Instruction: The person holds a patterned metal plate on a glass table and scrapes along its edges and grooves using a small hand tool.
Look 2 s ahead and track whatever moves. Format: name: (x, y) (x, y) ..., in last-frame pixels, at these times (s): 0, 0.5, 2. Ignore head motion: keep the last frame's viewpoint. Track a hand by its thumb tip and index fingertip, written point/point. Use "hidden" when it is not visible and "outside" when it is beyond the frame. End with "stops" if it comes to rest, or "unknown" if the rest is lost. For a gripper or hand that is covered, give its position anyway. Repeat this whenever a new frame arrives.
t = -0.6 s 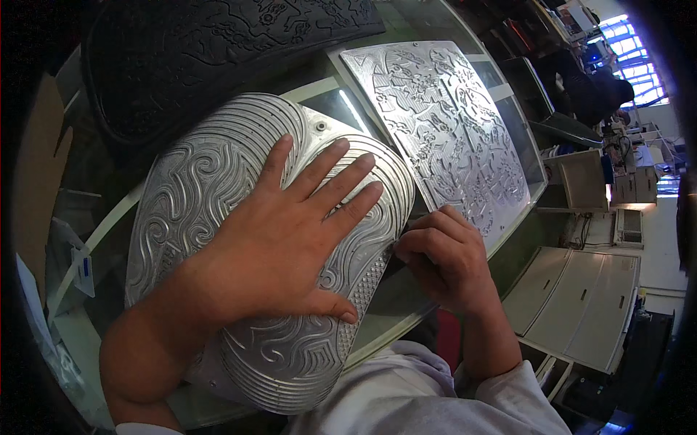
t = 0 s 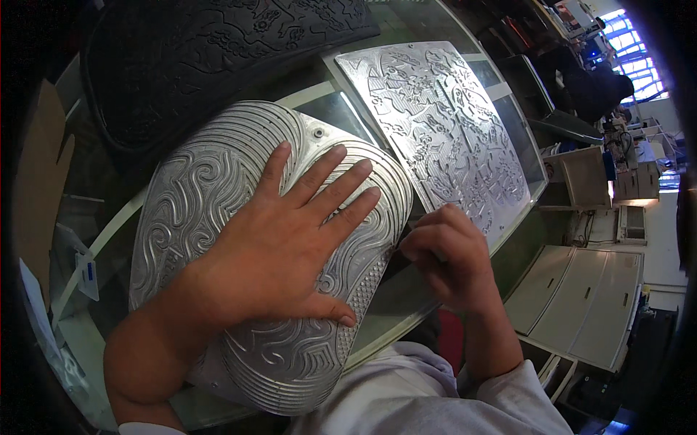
silver metal plate with swirl pattern: (270, 256) (259, 238) (264, 240)
small thin scraping tool: (399, 249) (411, 234) (382, 238)
left hand: (350, 320)/(368, 191) (308, 309)/(366, 187) (359, 298)/(364, 181)
right hand: (411, 256)/(406, 249) (416, 245)/(420, 232) (396, 249)/(390, 240)

